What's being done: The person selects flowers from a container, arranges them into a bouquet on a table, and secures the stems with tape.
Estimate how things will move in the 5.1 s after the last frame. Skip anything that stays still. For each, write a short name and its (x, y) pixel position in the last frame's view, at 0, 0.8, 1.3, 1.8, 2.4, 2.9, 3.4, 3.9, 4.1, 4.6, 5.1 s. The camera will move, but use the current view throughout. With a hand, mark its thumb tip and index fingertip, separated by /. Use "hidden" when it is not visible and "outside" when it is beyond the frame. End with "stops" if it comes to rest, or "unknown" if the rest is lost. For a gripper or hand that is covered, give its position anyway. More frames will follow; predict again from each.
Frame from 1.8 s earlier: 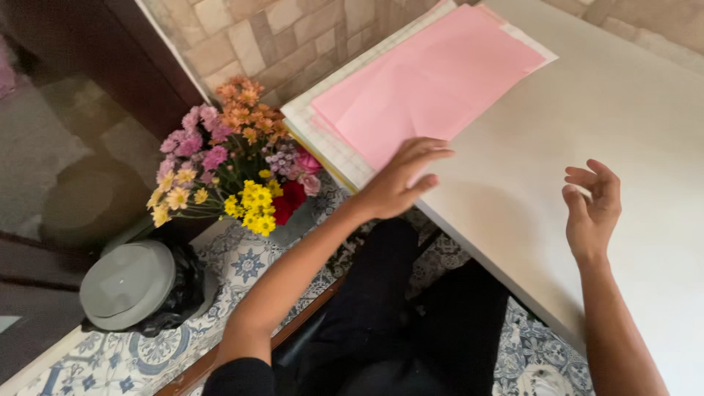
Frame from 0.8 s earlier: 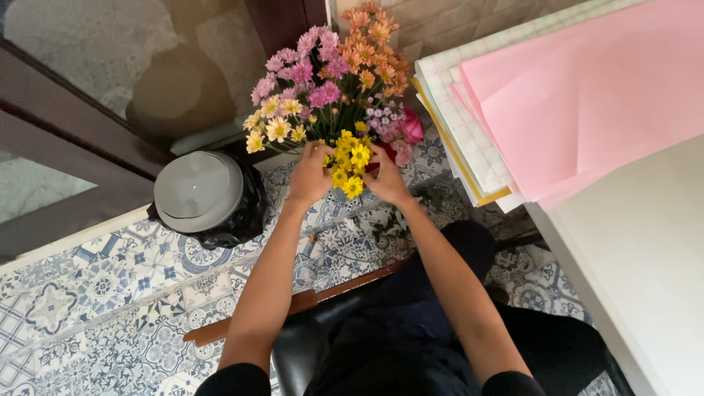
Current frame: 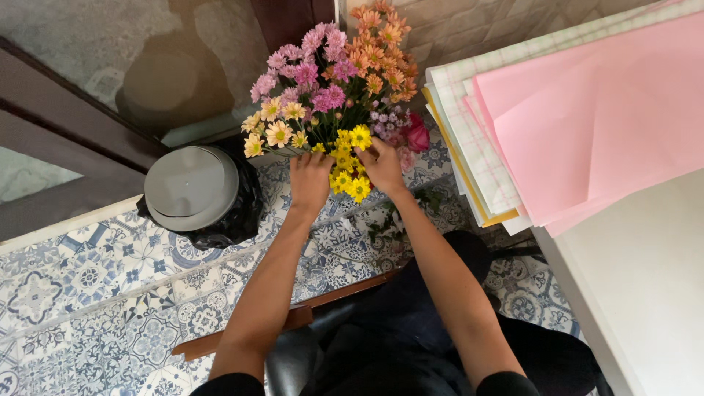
yellow chrysanthemum stem: (353, 163) (353, 164) (376, 124) (483, 69) (700, 155) outside outside outside outside outside outside
left hand: (325, 171)/(332, 161) (329, 156)/(334, 151) (322, 155)/(321, 150) (371, 158)/(353, 123) (554, 220)/(555, 215) (703, 305)/outside outside outside outside/(648, 395) outside outside
right hand: (359, 150)/(370, 141) (346, 175)/(352, 167) (367, 131)/(373, 138) (469, 58)/(480, 58) outside outside outside outside outside outside outside

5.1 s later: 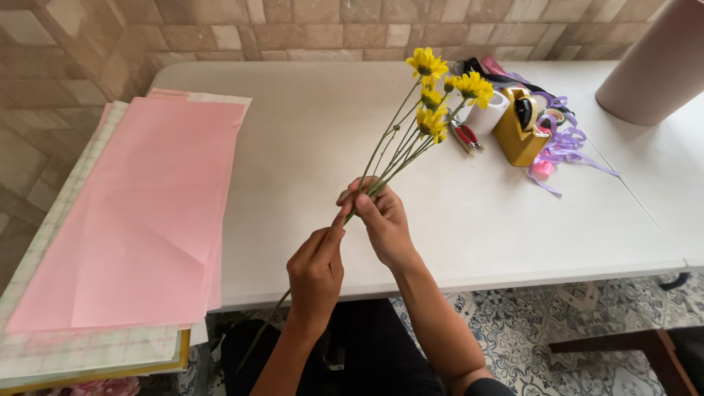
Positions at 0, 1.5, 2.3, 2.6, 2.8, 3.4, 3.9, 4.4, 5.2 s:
yellow chrysanthemum stem: (376, 186) (357, 192) (359, 178) stops
yellow chrysanthemum stem: outside outside outside outside outside outside outside outside (320, 198)
left hand: (336, 231)/(347, 211) (375, 260)/(357, 237) outside outside outside outside outside outside (318, 229)/(333, 225)
right hand: (360, 195)/(349, 187) (346, 169)/(353, 162) outside outside outside outside outside outside (313, 197)/(304, 190)

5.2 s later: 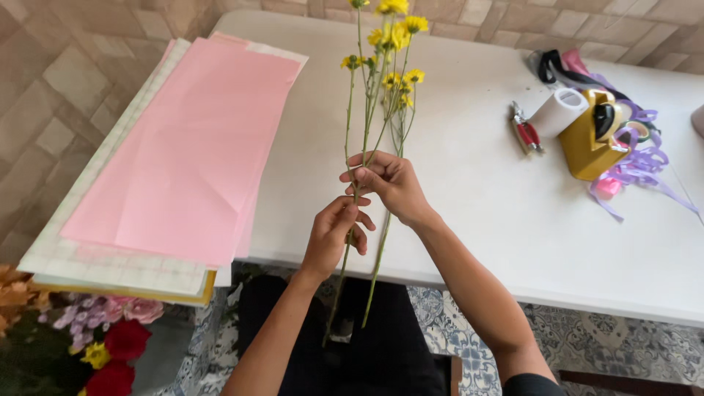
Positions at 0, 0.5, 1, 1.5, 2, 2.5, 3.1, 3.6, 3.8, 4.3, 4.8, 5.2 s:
yellow chrysanthemum stem: (397, 154) (397, 154) (397, 154) (397, 154) (397, 154) (400, 163) (405, 168) (410, 171) (413, 177) stops
yellow chrysanthemum stem: (361, 174) (389, 145) (388, 137) (375, 137) (365, 140) (372, 147) (369, 153) (370, 162) stops
left hand: (355, 204)/(369, 203) (376, 184)/(390, 190) (376, 187)/(379, 200) (367, 173)/(373, 184) (364, 167)/(370, 176) (369, 152)/(365, 163) (372, 154)/(363, 143) (375, 158)/(362, 140) (376, 164)/(362, 136) (361, 154)/(350, 135) (289, 200)/(272, 161) (167, 281)/(148, 247)
right hand: (356, 171)/(348, 162) (384, 152)/(376, 142) (376, 157)/(387, 163) (365, 159)/(375, 168) (391, 145)/(369, 149) (398, 153)/(407, 149) (408, 162)/(412, 149) (412, 161)/(414, 151) (414, 164)/(414, 152) (388, 147)/(380, 135) (296, 208)/(281, 180) (120, 306)/(101, 302)

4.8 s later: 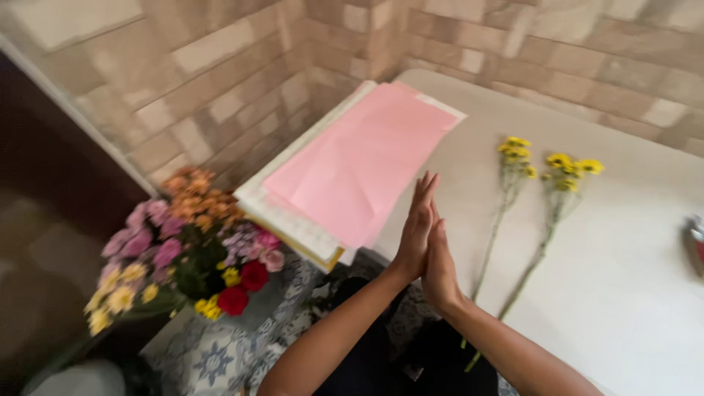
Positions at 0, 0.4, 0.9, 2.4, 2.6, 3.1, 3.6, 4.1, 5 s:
pink chrysanthemum stem with leaves: (161, 244) (161, 244) (161, 244) (164, 239) (177, 229) (169, 197) (148, 189) (254, 183) (385, 183)
left hand: (435, 211)/(431, 179) (326, 235)/(325, 207) (183, 326)/(166, 313) (176, 329)/(153, 307) (182, 327)/(156, 309) (189, 321)/(161, 305) (169, 285)/(178, 277) (258, 274)/(276, 265) (349, 255)/(343, 242)
right hand: (444, 216)/(433, 194) (314, 230)/(292, 227) (211, 291)/(210, 278) (179, 266)/(183, 265) (191, 252)/(192, 252) (172, 215)/(170, 220) (171, 178)/(170, 181) (268, 191)/(256, 166) (357, 209)/(348, 204)

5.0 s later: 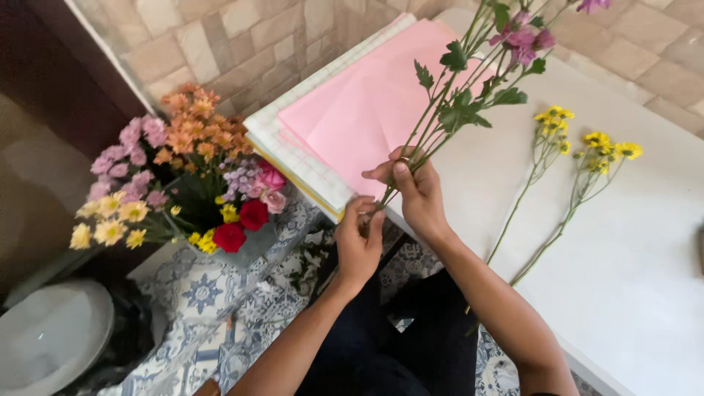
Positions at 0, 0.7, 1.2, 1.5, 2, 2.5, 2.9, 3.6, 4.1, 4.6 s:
yellow chrysanthemum stem: (568, 217) (568, 217) (568, 217) (568, 217) (584, 217) (574, 204) (566, 204) (546, 232) stops
yellow chrysanthemum stem: (526, 189) (526, 189) (526, 189) (526, 189) (556, 191) (548, 195) (526, 201) stops
pink chrysanthemum stem with leaves: (435, 137) (563, 180) (552, 194) stops
left hand: (377, 211)/(373, 196) (529, 227)/(528, 226) (524, 220)/(530, 216) (530, 226)/(534, 220) (542, 232)/(563, 219) (550, 242)/(552, 226) (545, 245)/(549, 228) (537, 213)/(547, 184) (354, 167)/(363, 131) (187, 241)/(179, 209)
right hand: (399, 162)/(389, 155) (561, 178)/(556, 159) (556, 187)/(553, 186) (554, 189)/(563, 192) (559, 223)/(576, 215) (548, 208)/(552, 217) (547, 212)/(551, 210) (571, 187)/(550, 162) (388, 162)/(379, 159) (235, 195)/(223, 193)

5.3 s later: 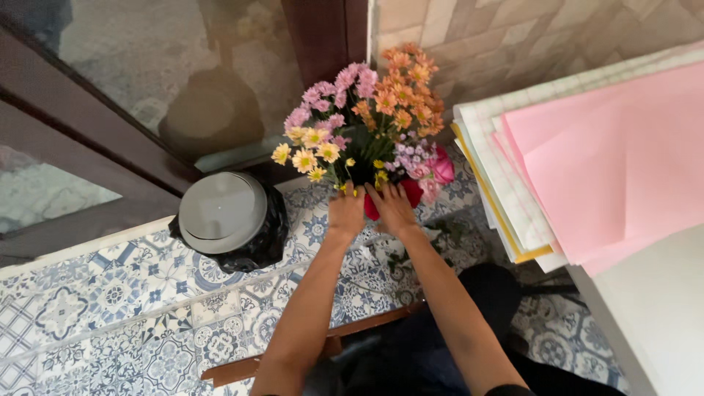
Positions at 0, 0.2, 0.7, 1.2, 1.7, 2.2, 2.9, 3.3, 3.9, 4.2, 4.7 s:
red rose: (373, 207) (373, 207) (373, 207) (382, 189) (380, 191) (402, 151) (437, 148) (515, 125) outside outside outside
left hand: (359, 212)/(360, 191) (364, 214)/(363, 190) (360, 208)/(354, 182) (348, 193)/(346, 173) (354, 203)/(351, 184) (369, 194)/(364, 163) (411, 187)/(419, 172) (507, 195)/(529, 183) outside outside outside
right hand: (377, 231)/(367, 185) (376, 227)/(367, 191) (367, 212)/(367, 182) (380, 202)/(381, 175) (375, 204)/(382, 184) (387, 157)/(400, 135) (485, 139)/(480, 113) (560, 167)/(542, 144) outside outside outside

